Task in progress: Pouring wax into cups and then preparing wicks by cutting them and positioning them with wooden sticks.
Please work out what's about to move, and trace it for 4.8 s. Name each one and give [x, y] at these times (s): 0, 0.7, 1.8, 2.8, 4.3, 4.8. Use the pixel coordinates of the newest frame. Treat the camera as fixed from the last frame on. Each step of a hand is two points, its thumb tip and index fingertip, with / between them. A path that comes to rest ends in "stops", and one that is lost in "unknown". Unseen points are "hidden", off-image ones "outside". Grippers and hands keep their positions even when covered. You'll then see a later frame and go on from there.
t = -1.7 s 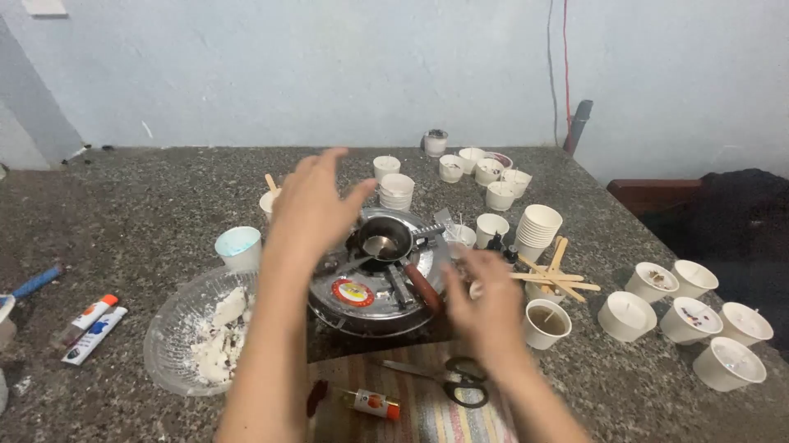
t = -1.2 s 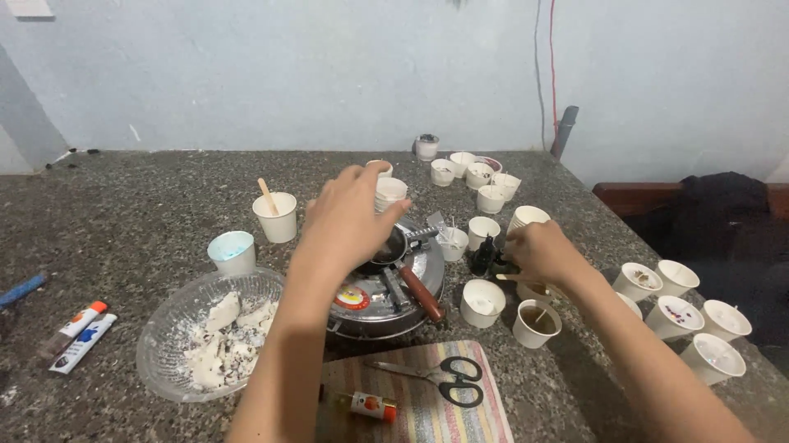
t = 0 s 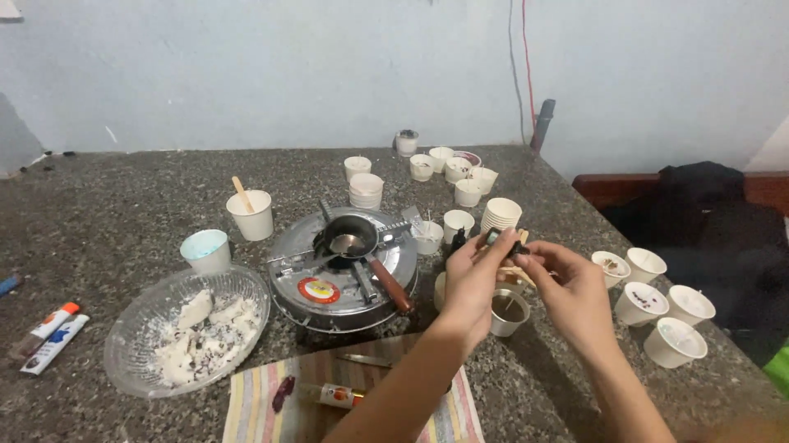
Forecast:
small dark dropper bottle: [505, 242] [512, 277] [499, 248] [475, 245] hidden hidden
left hand: [520, 229]/[512, 235] [527, 286]/[508, 268] [517, 238]/[505, 237] [456, 230]/[448, 219] [473, 235]/[477, 225] [475, 237]/[479, 228]
right hand: [515, 260]/[521, 244] [559, 294]/[524, 250] [505, 284]/[506, 232] [479, 257]/[473, 252] [518, 295]/[511, 288] [520, 304]/[509, 299]

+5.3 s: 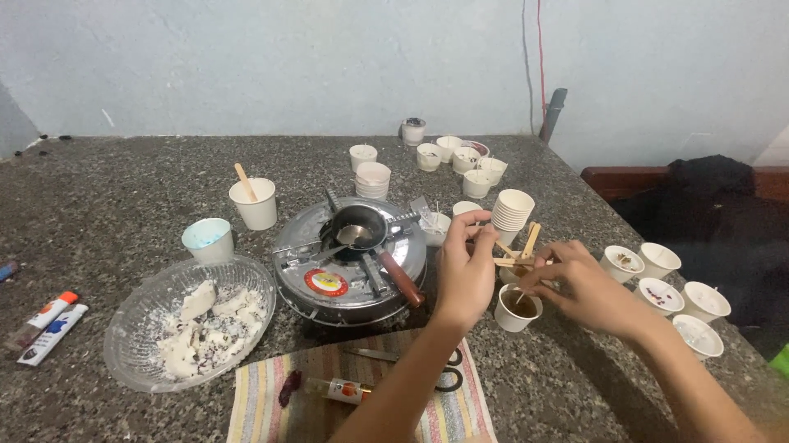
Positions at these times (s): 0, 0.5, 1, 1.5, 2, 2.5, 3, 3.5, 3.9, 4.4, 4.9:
black-handled scissors: [439, 369] [439, 369] [439, 369] [417, 373] [410, 376] [413, 377] [388, 418] [382, 408] [391, 403] [413, 395] [445, 381]
dark red dried petal: [290, 388] [290, 388] [290, 388] [290, 388] [286, 387] [293, 382] [289, 371] [300, 364] [322, 363] [343, 360] [382, 343]
left hand: [489, 232]/[490, 219] [492, 230]/[495, 221] [483, 195]/[482, 173] [274, 366]/[280, 382] [269, 393]/[273, 402] [282, 383]/[283, 385] [271, 381]/[281, 398] [292, 364]/[269, 396] [315, 362]/[306, 388] [336, 352]/[330, 385] [375, 345]/[373, 373]
right hand: [531, 295]/[524, 294] [546, 292]/[528, 282] [529, 307]/[511, 306] [454, 375]/[426, 366] [433, 378]/[439, 380] [427, 377]/[403, 361] [405, 430]/[378, 403] [401, 417]/[386, 372] [407, 424]/[398, 382] [437, 424]/[423, 376] [466, 417]/[459, 371]

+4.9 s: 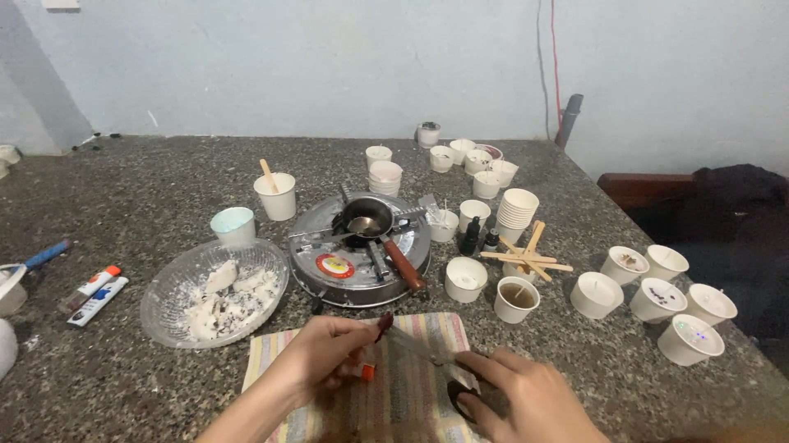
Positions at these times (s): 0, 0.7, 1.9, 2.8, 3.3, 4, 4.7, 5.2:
dark red dried petal: [383, 325] [516, 267] [515, 269] [519, 289] [516, 291] hidden hidden hidden
wooden popsicle stick: [518, 257] [518, 257] [514, 255] [532, 239] [540, 252] [521, 283] stops
left hand: [378, 327]/[374, 351] [509, 275]/[491, 294] [503, 276]/[493, 283] [511, 290]/[498, 298] [511, 288]/[494, 291] [503, 268]/[473, 278] [505, 293]/[497, 309] [504, 304]/[492, 315]
right hand: [459, 398]/[456, 356] [467, 392]/[471, 381] [540, 267]/[540, 263] [567, 259]/[564, 252] [574, 277]/[569, 268] [549, 304]/[545, 301] [547, 314]/[547, 304] [546, 314]/[540, 306]

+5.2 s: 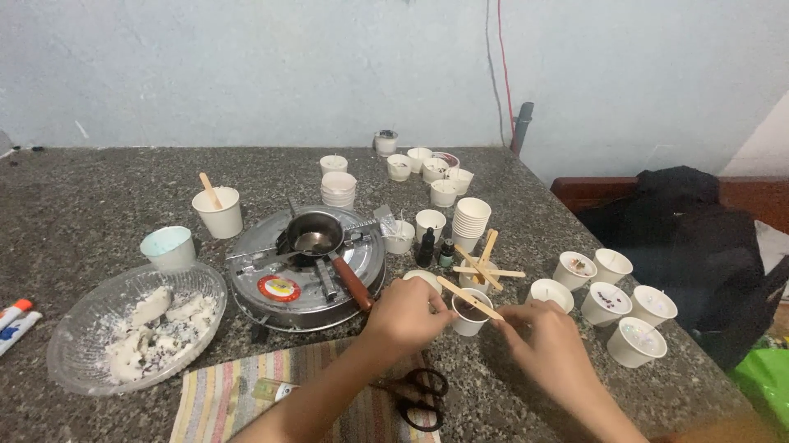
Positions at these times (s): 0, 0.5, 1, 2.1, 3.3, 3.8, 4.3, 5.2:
paper cup of brown melted wax: [470, 314] [470, 314] [470, 314] [467, 312] [522, 344] [570, 357] [575, 352] [576, 343]
wooden popsicle stick: [471, 299] [470, 300] [470, 302] [459, 296] [510, 323] [561, 336] stops
left hand: [455, 317]/[443, 329] [459, 320]/[449, 329] [458, 323]/[447, 332] [454, 329]/[446, 345] [464, 342]/[460, 348] [466, 344]/[459, 356] [463, 344]/[459, 358] [467, 343]/[463, 346]
right hand: [498, 324]/[492, 315] [499, 327]/[498, 315] [503, 330]/[502, 314] [484, 312]/[486, 291] [515, 358]/[529, 315] [567, 369]/[584, 335] [568, 366]/[574, 317] [544, 230]/[538, 231]

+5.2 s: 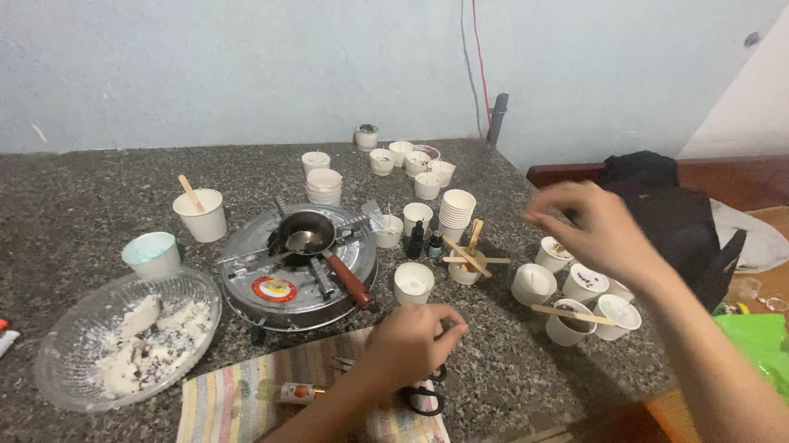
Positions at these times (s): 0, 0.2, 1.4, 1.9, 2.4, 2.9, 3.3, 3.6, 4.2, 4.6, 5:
empty white paper cup: [459, 202] [459, 202] [453, 202] [457, 222] [453, 319] [438, 295] [430, 298] [442, 310] [442, 308] [432, 304] [422, 298]
left hand: [463, 329]/[458, 333] [461, 324]/[460, 327] [467, 324]/[474, 312] [456, 313]/[443, 271] [472, 347]/[446, 284] [456, 315]/[428, 271] [449, 315]/[426, 272] [457, 328]/[441, 284] [459, 311]/[445, 287] [465, 310]/[454, 312] [434, 295]/[445, 287]
right hand: [530, 218]/[523, 219] [477, 205]/[477, 206] [476, 204]/[465, 202] [480, 231]/[470, 241] [469, 342]/[480, 346] [498, 305]/[478, 275] [485, 333]/[456, 314] [465, 294]/[456, 282] [368, 211]/[361, 198] [403, 168]/[419, 190] [391, 216]/[390, 220]

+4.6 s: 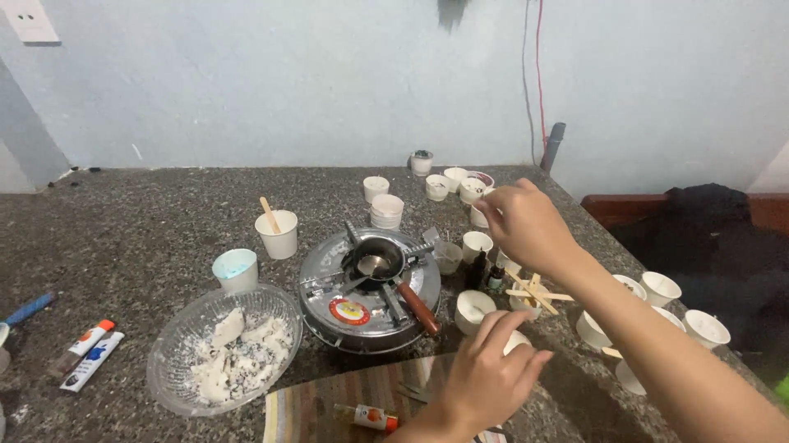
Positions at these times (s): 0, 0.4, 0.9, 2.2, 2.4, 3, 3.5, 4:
empty white paper cup: [517, 345] [510, 340] [515, 343] [513, 349] [515, 351] [524, 360] stops
white candle wick with metal base: hidden hidden hidden [522, 297] [519, 329] [521, 356] stops
left hand: [548, 353]/[532, 352] [514, 335]/[525, 327] [519, 344]/[528, 329] [551, 362]/[504, 294] [545, 385]/[512, 308] [530, 376]/[531, 323] stops
right hand: [480, 205]/[493, 226] [455, 245]/[452, 249] [446, 244]/[446, 248] [532, 288]/[524, 295] [524, 321]/[523, 324] [529, 354]/[527, 350] stops

